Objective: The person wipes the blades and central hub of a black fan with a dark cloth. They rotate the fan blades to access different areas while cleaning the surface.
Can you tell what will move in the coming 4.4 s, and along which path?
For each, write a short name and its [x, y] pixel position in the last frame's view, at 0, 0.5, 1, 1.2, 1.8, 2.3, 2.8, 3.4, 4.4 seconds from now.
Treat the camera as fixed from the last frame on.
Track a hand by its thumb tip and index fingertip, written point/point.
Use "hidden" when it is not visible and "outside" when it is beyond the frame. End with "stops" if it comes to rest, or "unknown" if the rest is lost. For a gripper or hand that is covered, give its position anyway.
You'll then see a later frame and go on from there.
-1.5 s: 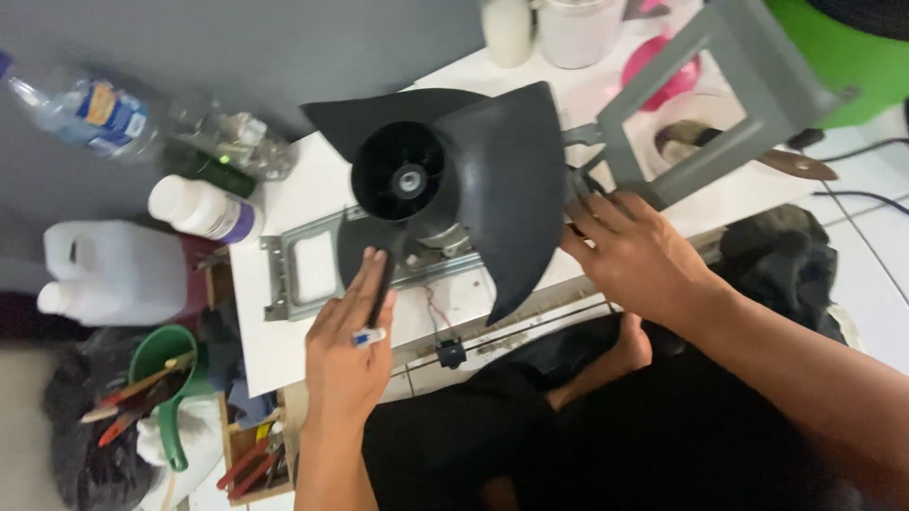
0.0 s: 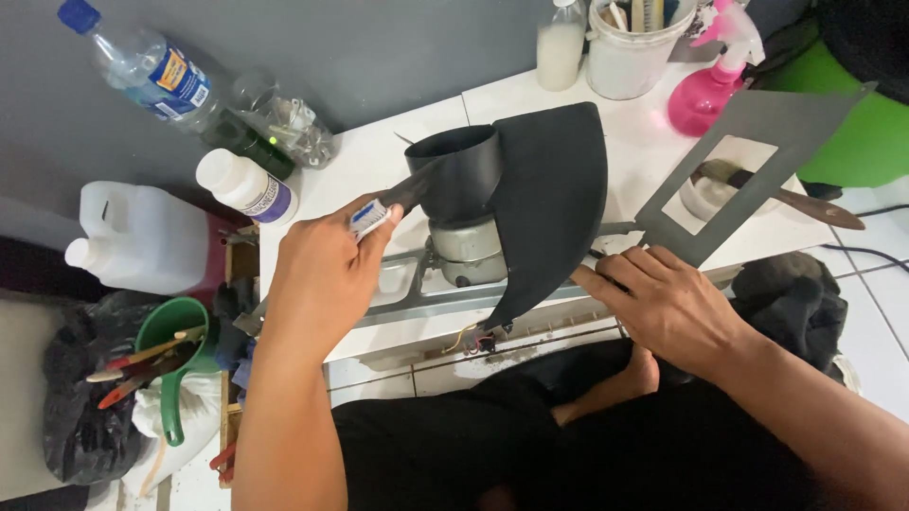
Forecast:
black fan with motor and metal bracket: [483, 234] [478, 222] [476, 223] stops
white toothbrush: [369, 219] [359, 170] [337, 172] [311, 178] [256, 314] [477, 395] [282, 339] [312, 240] [305, 237]
wooden-handled paintbrush: [778, 194] [778, 194] [778, 194] [778, 194] [778, 194] [778, 194] [778, 194] [782, 171] [816, 175]
left hand: [391, 215]/[347, 284] [386, 173]/[333, 222] [378, 177]/[316, 215] [362, 186]/[296, 240] [267, 271]/[331, 252] [490, 371]/[549, 331] [280, 295]/[346, 264] [373, 234]/[342, 194] [344, 222]/[311, 201]
right hand: [630, 277]/[577, 269] [621, 278]/[574, 257] [615, 266]/[576, 260] [609, 262]/[578, 254] [588, 300]/[590, 272] [538, 405]/[523, 388] [851, 198]/outside [812, 169]/[812, 160] [876, 192]/[875, 176]

